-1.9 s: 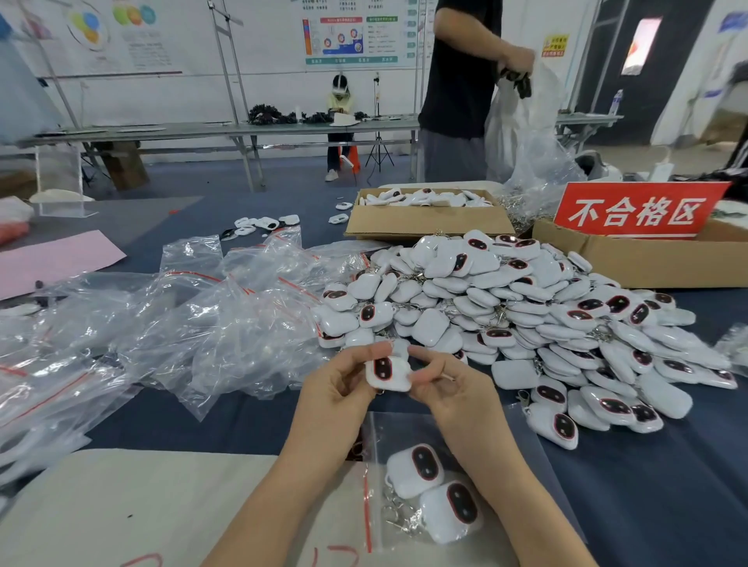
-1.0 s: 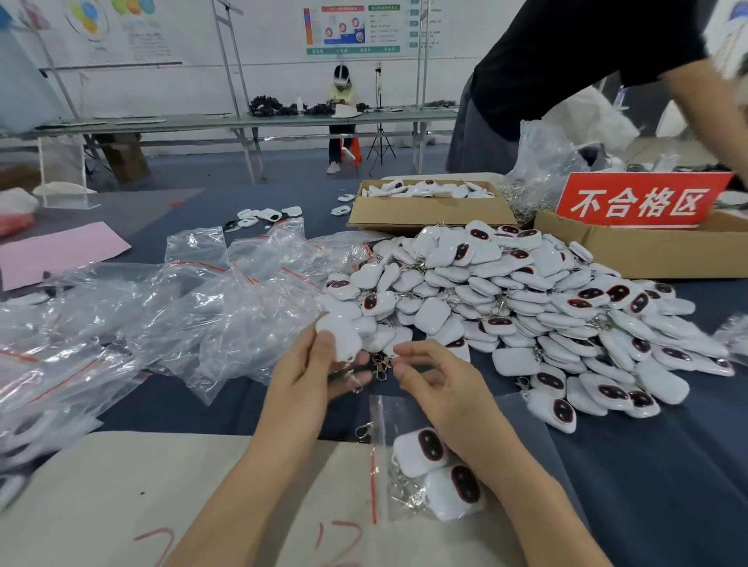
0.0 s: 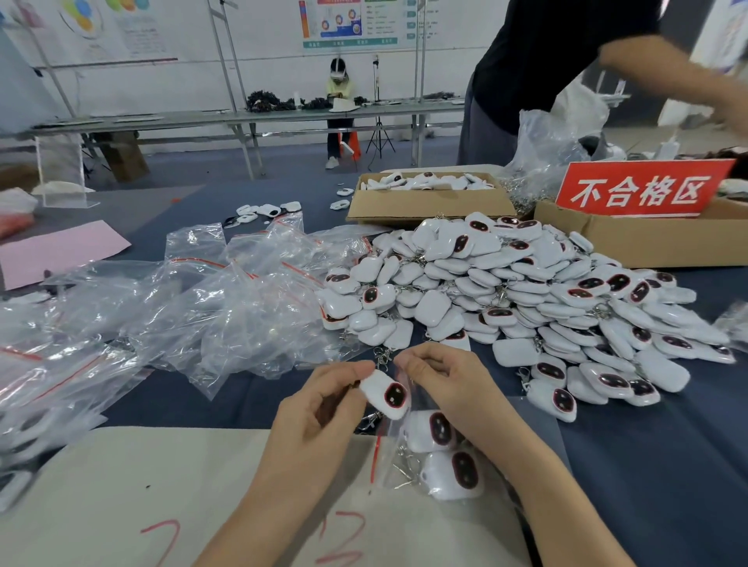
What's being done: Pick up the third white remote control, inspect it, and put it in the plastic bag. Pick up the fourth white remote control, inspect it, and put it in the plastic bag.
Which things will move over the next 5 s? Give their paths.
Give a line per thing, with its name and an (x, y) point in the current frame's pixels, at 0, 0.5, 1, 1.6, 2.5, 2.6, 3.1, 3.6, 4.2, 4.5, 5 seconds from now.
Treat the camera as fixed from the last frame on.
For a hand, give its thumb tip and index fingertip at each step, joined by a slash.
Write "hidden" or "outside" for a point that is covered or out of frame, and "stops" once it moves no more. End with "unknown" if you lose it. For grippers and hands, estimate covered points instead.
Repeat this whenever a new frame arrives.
white keychain remote control: (386, 394) (418, 407) (428, 413) stops
white keychain remote control: (378, 332) (378, 332) (378, 332) (378, 325) (393, 345) (394, 345) (396, 347) (394, 347) (393, 347) (392, 345) (399, 350)
left hand: (361, 391)/(382, 372) (382, 397)/(386, 369) (356, 389)/(378, 368) (378, 335)/(373, 312) (387, 350)/(391, 327) (388, 349)/(394, 329) (390, 351)/(396, 330) (406, 357)/(408, 330) (404, 358)/(407, 327) (396, 354)/(402, 332) (398, 361)/(392, 353)
right hand: (400, 357)/(393, 361) (393, 360)/(387, 368) (384, 367)/(378, 376) (428, 330)/(414, 326) (399, 347)/(398, 340) (399, 347)/(399, 341) (402, 346)/(402, 342) (403, 344)/(398, 340) (405, 347)/(400, 343) (407, 346)/(401, 329) (414, 354)/(408, 344)

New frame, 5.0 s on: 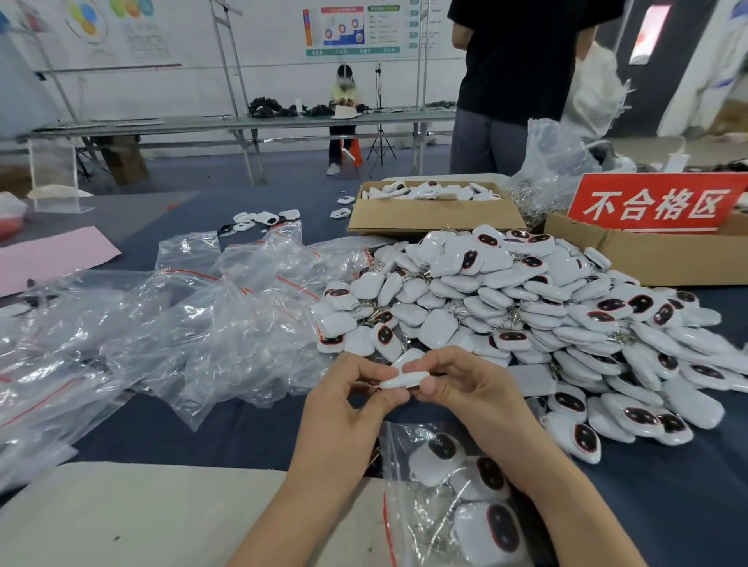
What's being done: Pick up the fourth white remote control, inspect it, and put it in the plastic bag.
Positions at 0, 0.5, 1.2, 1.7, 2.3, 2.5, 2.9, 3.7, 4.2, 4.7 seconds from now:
white keychain remote control: (404, 380) (401, 372) (407, 371) (400, 370) (405, 365) (401, 364) (407, 367) (406, 374) stops
left hand: (403, 391)/(397, 383) (391, 385)/(393, 374) (412, 385)/(413, 365) (395, 372)/(407, 364) (392, 378)/(401, 348) (387, 371)/(401, 346) (398, 371)/(398, 334) (383, 372)/(409, 358) (407, 391)/(400, 370) (384, 378)/(396, 361)
right hand: (421, 384)/(414, 372) (420, 381)/(414, 360) (415, 384)/(414, 361) (408, 379)/(409, 372) (402, 385)/(405, 365) (401, 383)/(401, 355) (411, 377)/(410, 372) (412, 386)/(418, 375) (414, 395)/(416, 381) (404, 396)/(414, 384)

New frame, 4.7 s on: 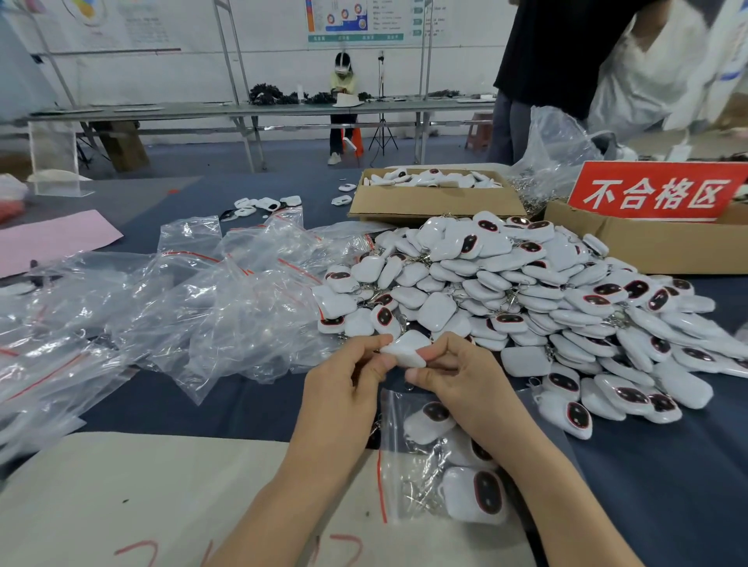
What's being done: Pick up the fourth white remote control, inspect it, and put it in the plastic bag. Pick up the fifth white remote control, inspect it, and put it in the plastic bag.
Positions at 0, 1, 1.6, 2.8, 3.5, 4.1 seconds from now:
white keychain remote control: (404, 353) (398, 358) (346, 361) (438, 417) (459, 467) (459, 467)
white keychain remote control: (359, 323) (359, 323) (359, 323) (359, 323) (359, 323) (368, 310)
clear zip bag with red strip: (457, 458) (457, 458) (457, 458) (477, 453) (454, 463) (454, 463)
left hand: (384, 356)/(395, 339) (386, 370)/(398, 348) (344, 340)/(351, 334) (435, 420)/(427, 362) (372, 363)/(360, 327) (366, 310)/(370, 317)
right hand: (402, 374)/(412, 362) (405, 370)/(409, 354) (457, 326)/(432, 321) (415, 358)/(403, 365) (443, 328)/(431, 314) (435, 328)/(423, 319)

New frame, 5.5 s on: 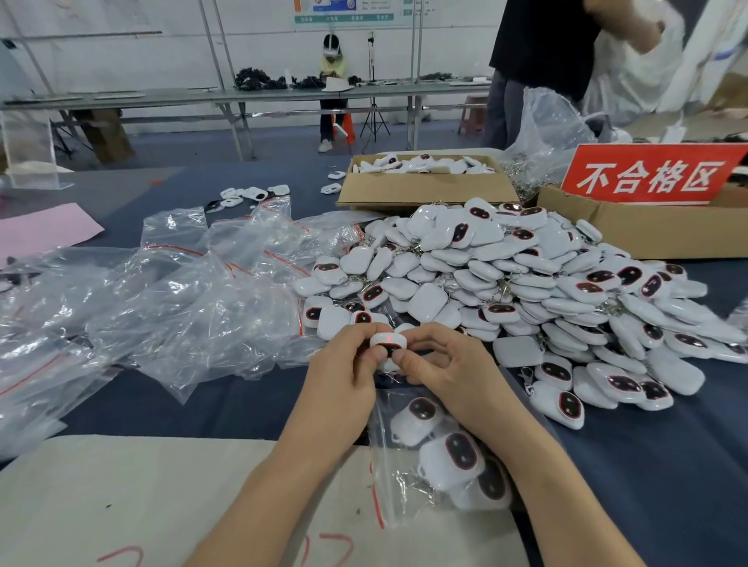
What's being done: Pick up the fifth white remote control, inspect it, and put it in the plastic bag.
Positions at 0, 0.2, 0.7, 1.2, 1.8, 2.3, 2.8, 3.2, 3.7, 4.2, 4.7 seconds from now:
left hand: (378, 346)/(396, 330) (385, 341)/(400, 321) (394, 358)/(402, 312) (393, 361)/(409, 323) (395, 349)/(399, 339) (396, 338)/(389, 312) (384, 347)/(387, 329) (380, 346)/(384, 331) (374, 336)/(383, 327) (376, 329)/(377, 309) (374, 337)/(390, 316)
right hand: (394, 354)/(394, 343) (399, 349)/(396, 339) (405, 345)/(400, 335) (400, 349)/(398, 342) (410, 344)/(406, 335) (411, 349)/(404, 321) (407, 354)/(401, 324) (408, 350)/(399, 325) (409, 345)/(398, 323) (399, 355)/(400, 342) (403, 347)/(400, 328)

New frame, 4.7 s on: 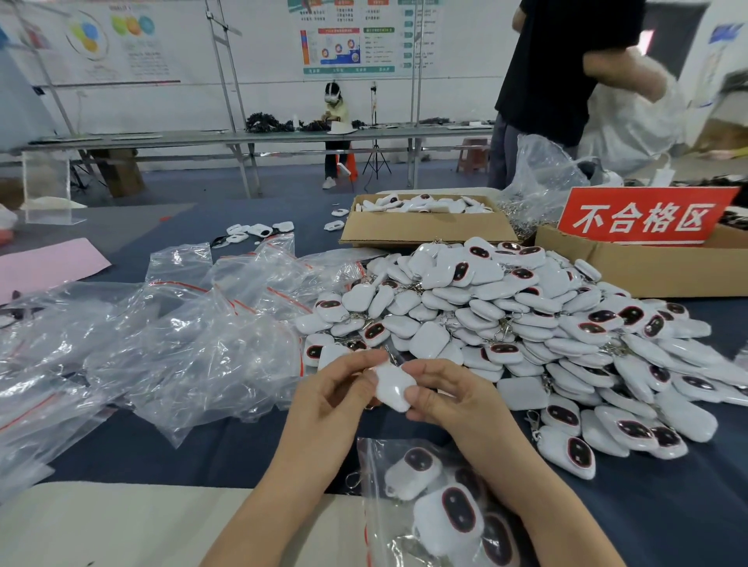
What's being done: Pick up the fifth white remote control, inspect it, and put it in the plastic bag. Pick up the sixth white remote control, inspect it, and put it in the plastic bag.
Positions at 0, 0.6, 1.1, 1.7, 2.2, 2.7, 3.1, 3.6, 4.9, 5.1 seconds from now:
white keychain remote control: (393, 385) (402, 382) (328, 484) (367, 493) (400, 519) (420, 533) stops
white keychain remote control: hidden hidden hidden (455, 386) (455, 387) (455, 388) (455, 389) (457, 388) (398, 387) (396, 394)
clear zip bag with red strip: (442, 507) (442, 507) (442, 507) (445, 511) (451, 494) stops
left hand: (376, 379)/(392, 358) (395, 387)/(401, 376) (313, 452)/(330, 455) (353, 477)/(349, 468) (398, 498)/(397, 476) (365, 464)/(387, 466) (330, 423)/(349, 433) (361, 383)/(371, 385) (394, 384)/(400, 366) (400, 392)/(399, 369)
right hand: (405, 390)/(402, 370) (430, 361)/(408, 368) (414, 359)/(403, 367) (373, 433)/(368, 439) (385, 403)/(382, 408) (409, 375)/(399, 372) (444, 375)/(435, 344) (428, 382)/(432, 376) (409, 366)/(383, 377) (403, 377)/(391, 386)

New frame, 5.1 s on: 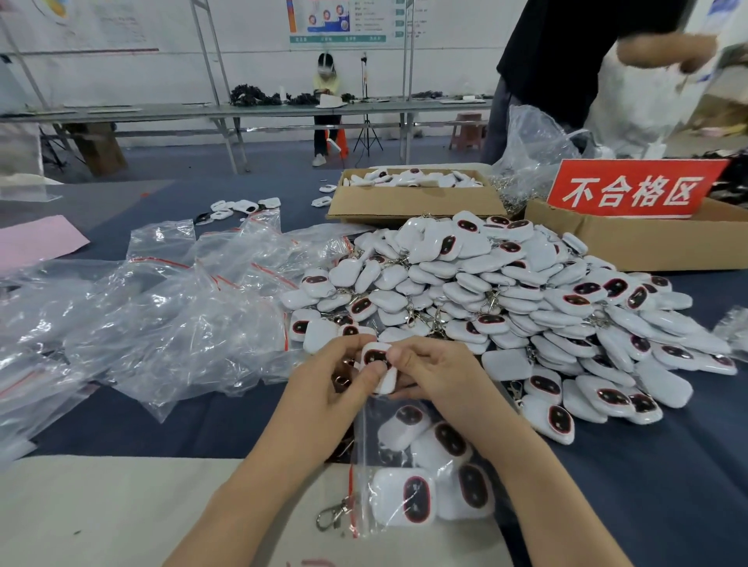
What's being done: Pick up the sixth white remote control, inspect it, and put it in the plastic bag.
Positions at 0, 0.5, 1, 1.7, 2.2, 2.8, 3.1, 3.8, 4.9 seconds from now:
white keychain remote control: (379, 366) (378, 362) (379, 361) (378, 364) (379, 351) (381, 357) (371, 355) (368, 362) (314, 351)
left hand: (383, 365)/(382, 342) (375, 355)/(383, 345) (380, 357)/(385, 339) (387, 372)/(387, 340) (376, 357)/(376, 347) (381, 365)/(388, 348) (378, 359)/(372, 331) (362, 358)/(368, 342) (307, 345)/(311, 339)
right hand: (386, 350)/(374, 359) (387, 357)/(372, 343) (386, 357)/(374, 341) (388, 361)/(382, 348) (388, 355)/(382, 331) (396, 359)/(392, 349) (392, 361)/(382, 335) (386, 368)/(385, 353) (382, 354)/(371, 347)

